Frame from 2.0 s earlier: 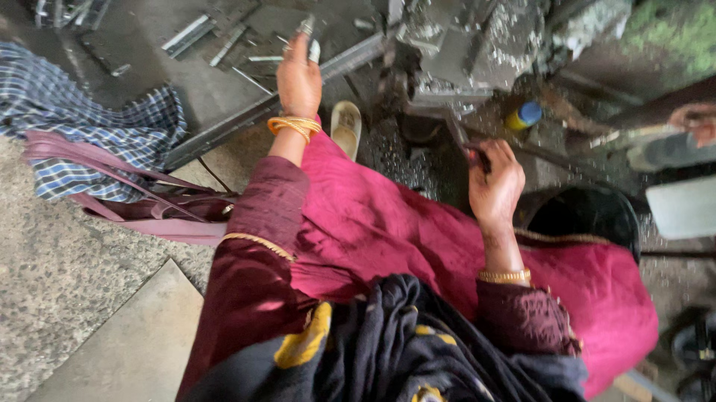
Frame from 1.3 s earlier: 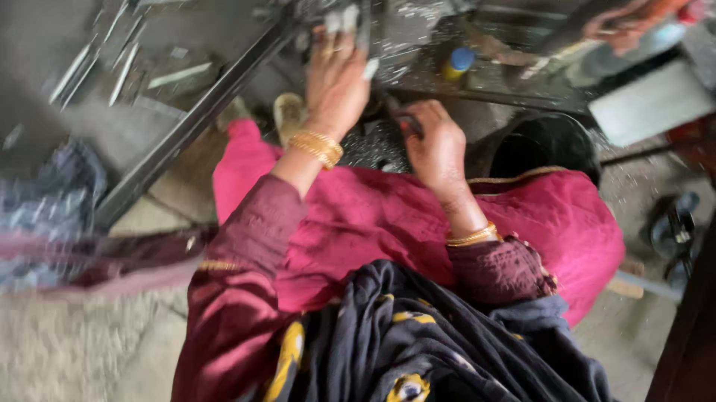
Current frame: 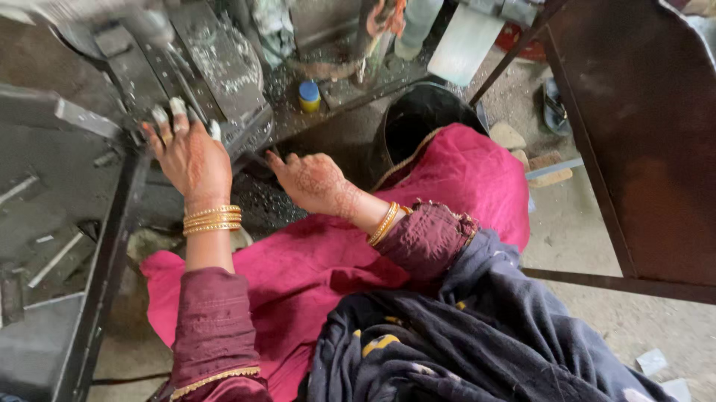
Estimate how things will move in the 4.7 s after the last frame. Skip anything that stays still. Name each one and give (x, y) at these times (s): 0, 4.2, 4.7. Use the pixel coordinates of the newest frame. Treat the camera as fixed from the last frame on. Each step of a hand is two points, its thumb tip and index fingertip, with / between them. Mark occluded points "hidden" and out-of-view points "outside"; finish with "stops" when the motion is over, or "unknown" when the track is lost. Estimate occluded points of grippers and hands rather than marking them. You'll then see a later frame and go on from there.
bent metal lever handle: (257, 162) (277, 173) (267, 159)
steel hinge: (179, 98) hidden (197, 121)
left hand: (210, 133)/(191, 114) (179, 84)/(182, 88) (234, 139)/(211, 128)
right hand: (291, 178)/(272, 148) (307, 201)/(306, 192) (290, 183)/(297, 166)

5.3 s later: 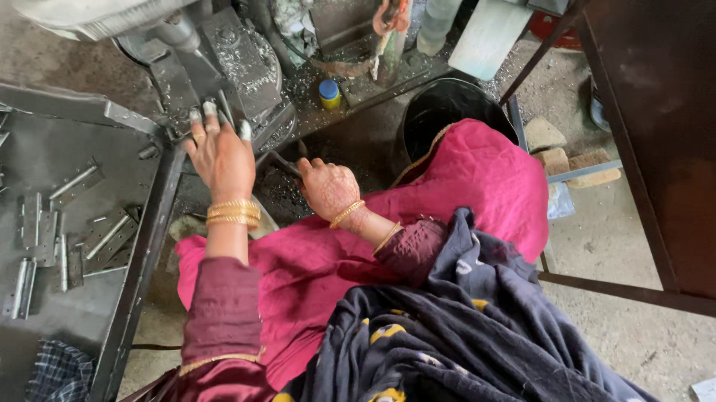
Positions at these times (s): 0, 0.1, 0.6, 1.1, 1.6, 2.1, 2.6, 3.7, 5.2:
bent metal lever handle: (280, 161) (279, 160) (275, 165) (274, 171) (285, 169) (276, 174) (267, 171) (265, 164) (278, 164)
steel hinge: (213, 109) (210, 106) (197, 112) (195, 110) (193, 109) (191, 107) (179, 108) (176, 100) hidden
left hand: (242, 123)/(218, 115) (244, 127)/(222, 126) (233, 129)/(216, 125) (218, 122)/(218, 120) (222, 127)/(211, 124) (229, 125)/(219, 121) (220, 122)/(207, 115) (213, 121)/(209, 116) (199, 107)/(206, 117)
right hand: (303, 185)/(308, 169) (301, 185)/(307, 170) (309, 187)/(305, 174) (305, 196)/(309, 179) (315, 205)/(324, 195) (294, 189)/(301, 170) (290, 190)/(290, 170) (291, 184)/(290, 166) (300, 192)/(311, 175)

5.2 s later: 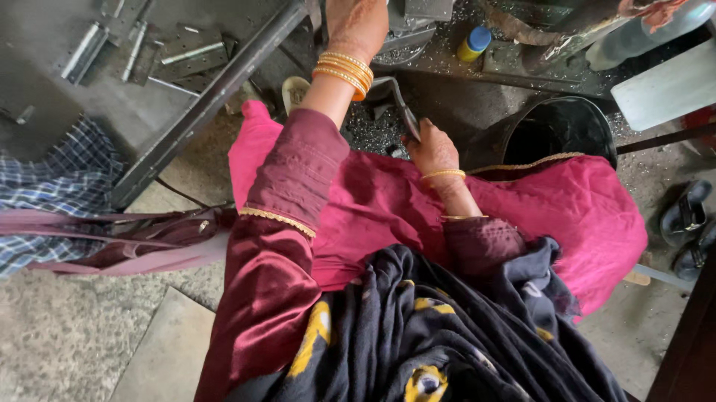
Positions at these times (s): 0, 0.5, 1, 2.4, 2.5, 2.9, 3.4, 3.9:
bent metal lever handle: (398, 98) (397, 101) (392, 96) (388, 84) stops
right hand: (399, 137)/(418, 130) (405, 136)/(424, 132) (407, 130)/(418, 114) (413, 113)/(415, 108) stops

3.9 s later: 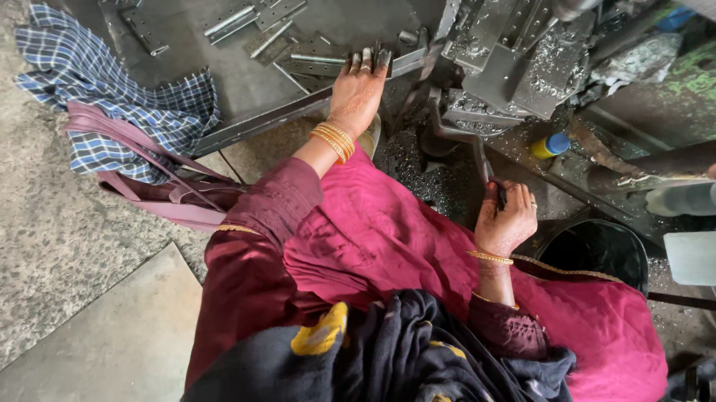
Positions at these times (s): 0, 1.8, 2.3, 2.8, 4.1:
bent metal lever handle: (479, 151) (481, 160) (477, 158) (483, 170) (487, 157)
right hand: (493, 186)/(498, 184) (471, 194)/(489, 200) (471, 195)/(488, 197) (468, 204)/(484, 206) (482, 196)/(504, 176)

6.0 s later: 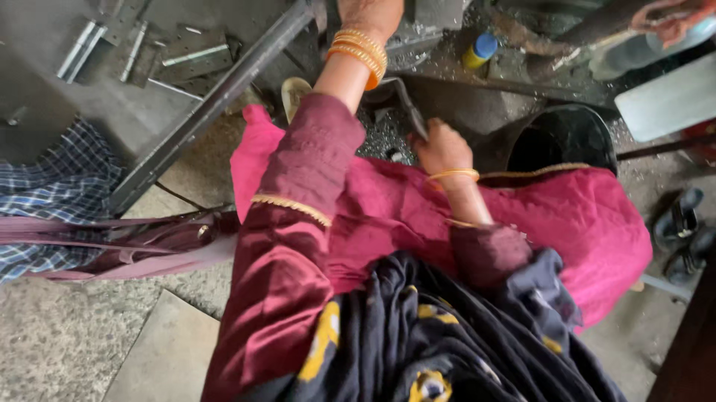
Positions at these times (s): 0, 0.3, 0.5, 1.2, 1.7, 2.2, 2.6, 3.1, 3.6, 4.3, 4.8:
bent metal lever handle: (404, 96) (400, 82) (399, 87) (392, 90) (387, 85) stops
steel hinge: (195, 55) (195, 55) (195, 55) (190, 45) (187, 38) (162, 27) stops
right hand: (411, 134)/(429, 132) (407, 128)/(425, 124) (408, 129)/(427, 126) (414, 123)/(420, 114) (410, 128)/(417, 122) (407, 126)/(414, 117) stops

